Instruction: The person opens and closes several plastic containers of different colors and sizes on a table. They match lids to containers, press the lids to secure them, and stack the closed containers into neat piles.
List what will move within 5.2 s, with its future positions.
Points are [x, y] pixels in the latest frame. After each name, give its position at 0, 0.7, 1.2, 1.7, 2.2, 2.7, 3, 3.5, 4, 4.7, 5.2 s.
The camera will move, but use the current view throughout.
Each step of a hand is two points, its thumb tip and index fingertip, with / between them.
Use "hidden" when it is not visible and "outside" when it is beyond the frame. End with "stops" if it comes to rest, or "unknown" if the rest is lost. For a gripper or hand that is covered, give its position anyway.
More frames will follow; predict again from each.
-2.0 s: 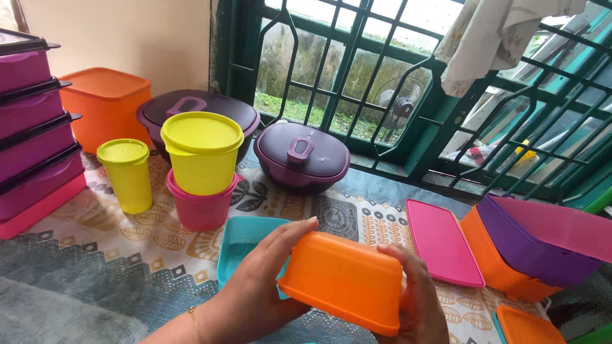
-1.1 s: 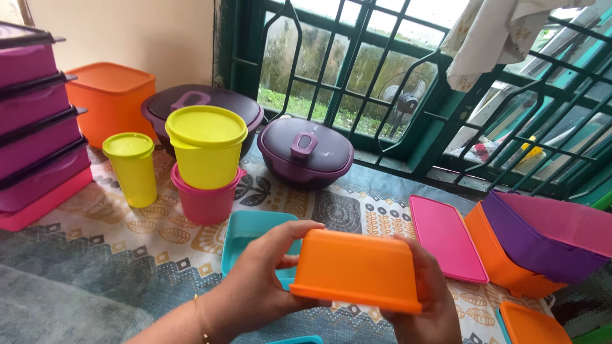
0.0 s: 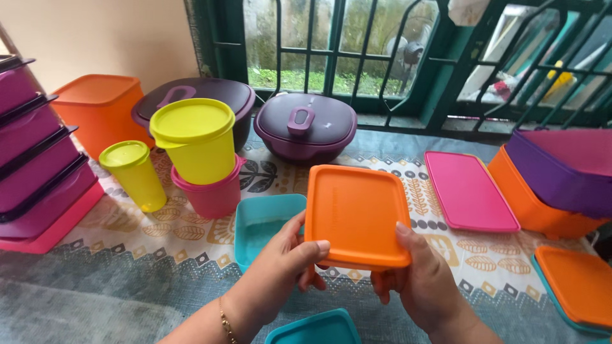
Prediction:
shallow orange container with lid: [358, 220] [376, 203] [326, 198] [293, 201] stops
shallow teal container: [267, 227] [267, 227] [262, 262] [257, 262] [256, 265] [313, 266] [342, 273] [354, 273] [353, 279] [375, 283] [375, 283]
teal square lid: [314, 331] [314, 331] hidden hidden hidden hidden hidden hidden hidden [473, 214] [454, 207]
left hand: [324, 243]/[328, 212] [332, 279]/[318, 222] [295, 303]/[293, 305] [283, 300]/[285, 301] [280, 313]/[278, 315] [324, 315]/[320, 311] [354, 329]/[360, 316] [364, 335]/[378, 322] [325, 262]/[305, 260] [349, 289]/[337, 249] [339, 327]/[329, 236]
right hand: [405, 223]/[372, 245] [422, 205]/[393, 222] [360, 194]/[351, 212] [322, 195]/[317, 211] [340, 301]/[346, 284] [358, 318]/[358, 305] [391, 322]/[389, 310] [415, 336]/[414, 324] unknown

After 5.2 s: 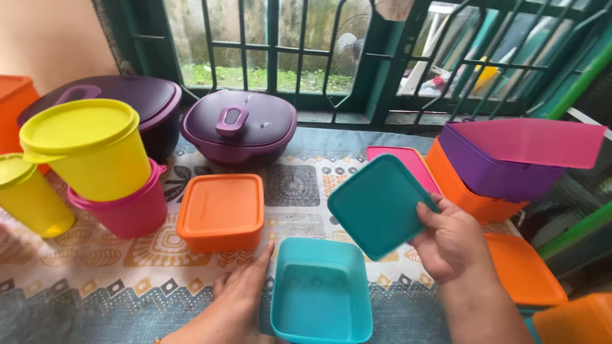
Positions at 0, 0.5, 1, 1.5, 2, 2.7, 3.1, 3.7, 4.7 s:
shallow teal container: [321, 290] [319, 283] [299, 276] [289, 278] [282, 271] [266, 269] [276, 268] [273, 272] [275, 273]
teal square lid: [382, 206] [339, 210] [361, 196] [346, 210] [337, 223] [308, 246] [298, 247] [293, 250] [297, 253]
left hand: [284, 343]/[270, 245] [296, 334]/[270, 234] [279, 335]/[258, 221] [268, 334]/[268, 222] [265, 324]/[254, 214] [251, 321]/[239, 211] [252, 321]/[240, 209] [258, 323]/[256, 216] [251, 313]/[259, 219]
right hand: [422, 200]/[413, 191] [380, 214]/[368, 211] [409, 207]/[401, 205] [399, 224]/[393, 214] [382, 247]/[379, 234] [341, 290]/[325, 256] [346, 291]/[327, 264] [346, 293]/[329, 274] [321, 300]/[304, 260]

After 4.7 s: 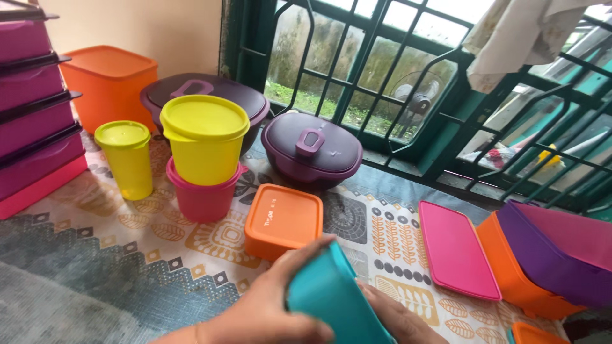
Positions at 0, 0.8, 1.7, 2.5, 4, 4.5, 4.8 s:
shallow teal container: [330, 299] [341, 318] [361, 306] [359, 307] [452, 271] [439, 243] [432, 237]
teal square lid: [358, 287] [366, 299] [363, 267] [364, 265] [461, 206] [445, 185] [439, 182]
left hand: [320, 331]/[334, 244] [317, 323]/[331, 251] outside/[328, 259] outside/[334, 253] [417, 343]/[413, 192] [410, 295]/[406, 164] [409, 284]/[398, 164]
right hand: [363, 340]/[353, 295] [391, 318]/[399, 290] [433, 270]/[413, 271] outside/[404, 269] outside/[508, 213] [427, 302]/[494, 183] [434, 283]/[483, 181]

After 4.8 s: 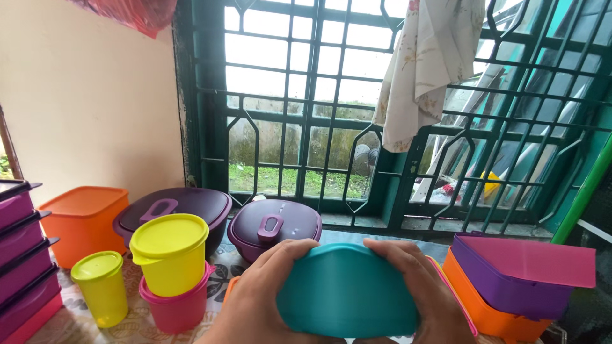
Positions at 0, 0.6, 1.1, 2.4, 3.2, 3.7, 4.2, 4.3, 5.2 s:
shallow teal container: [346, 294] [345, 295] [347, 305] [337, 296] [334, 310] [313, 297] [270, 297] [268, 298] [257, 308]
teal square lid: [342, 249] [341, 250] [350, 265] [335, 250] [332, 270] [320, 258] [272, 266] [270, 268] [260, 280]
left hand: [335, 338]/[313, 242] [337, 337]/[315, 245] [337, 337]/[323, 255] [318, 318]/[297, 239] [321, 338]/[320, 261] [296, 316]/[303, 265] [239, 330]/[267, 270] [232, 329]/[264, 275] [225, 324]/[251, 287]
right hand: [357, 332]/[373, 241] [360, 326]/[378, 244] [362, 333]/[369, 246] [363, 325]/[381, 242] outside/[345, 262] [350, 296]/[349, 239] [301, 299]/[310, 268] [295, 303]/[307, 274] [281, 318]/[289, 296]

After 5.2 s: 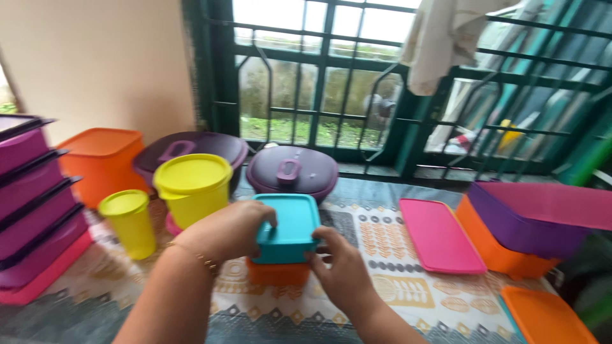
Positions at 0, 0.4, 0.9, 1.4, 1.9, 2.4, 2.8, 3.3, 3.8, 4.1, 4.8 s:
shallow teal container: [285, 243] [307, 239] [304, 247] stops
tall orange container: hidden outside outside outside [544, 317] [404, 251] [397, 248] [395, 253] [436, 228] [421, 225] [398, 248]
tall teal container: hidden outside outside outside outside [380, 308] [377, 306] [369, 308] [376, 246] [356, 233] [345, 213]
left hand: [254, 257]/[276, 225] [298, 267]/[310, 223] [371, 315]/[379, 286] [378, 321]/[384, 293] [384, 321]/[394, 244] [370, 285]/[347, 189] [375, 274]/[343, 191] [377, 274]/[346, 194] [349, 219]/[335, 214] [332, 213]/[351, 212] [340, 212]/[332, 243]
right hand: [306, 253]/[314, 234] [361, 216]/[370, 201] outside outside outside/[590, 291] [418, 278]/[429, 203] [423, 267]/[422, 207] [419, 267]/[417, 210] [465, 250]/[426, 219] [455, 259]/[437, 220] [381, 291]/[425, 220]

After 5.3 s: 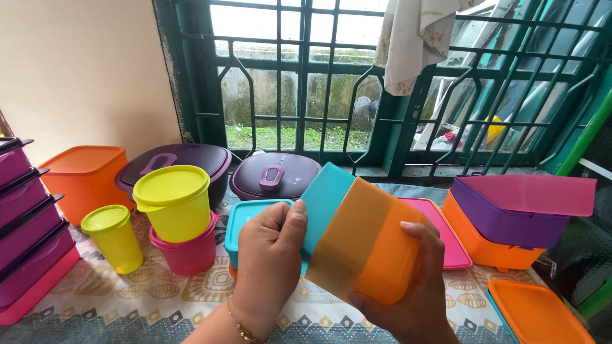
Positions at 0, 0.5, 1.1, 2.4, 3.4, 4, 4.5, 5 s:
tall orange container: [368, 245] [385, 254] [406, 263] [487, 238] [367, 237] [362, 229] stops
tall teal container: [322, 208] [313, 246] [323, 254] [275, 216] [344, 290] [350, 290] stops
orange square lid: [540, 313] [540, 313] [540, 313] [540, 313] [540, 313] [540, 313] [515, 302] [492, 263]
left hand: [301, 207]/[301, 240] [319, 217]/[333, 227] [323, 225]/[342, 238] [278, 236]/[284, 221] [354, 342]/[350, 332] outside/[349, 329] [343, 343]/[352, 330] [330, 333]/[345, 334]
right hand: [352, 292]/[406, 225] [375, 316]/[406, 226] [386, 318]/[414, 225] [511, 259]/[471, 195] [400, 243]/[387, 246] [491, 287]/[538, 275] [495, 297]/[537, 269] [516, 247]/[521, 228]

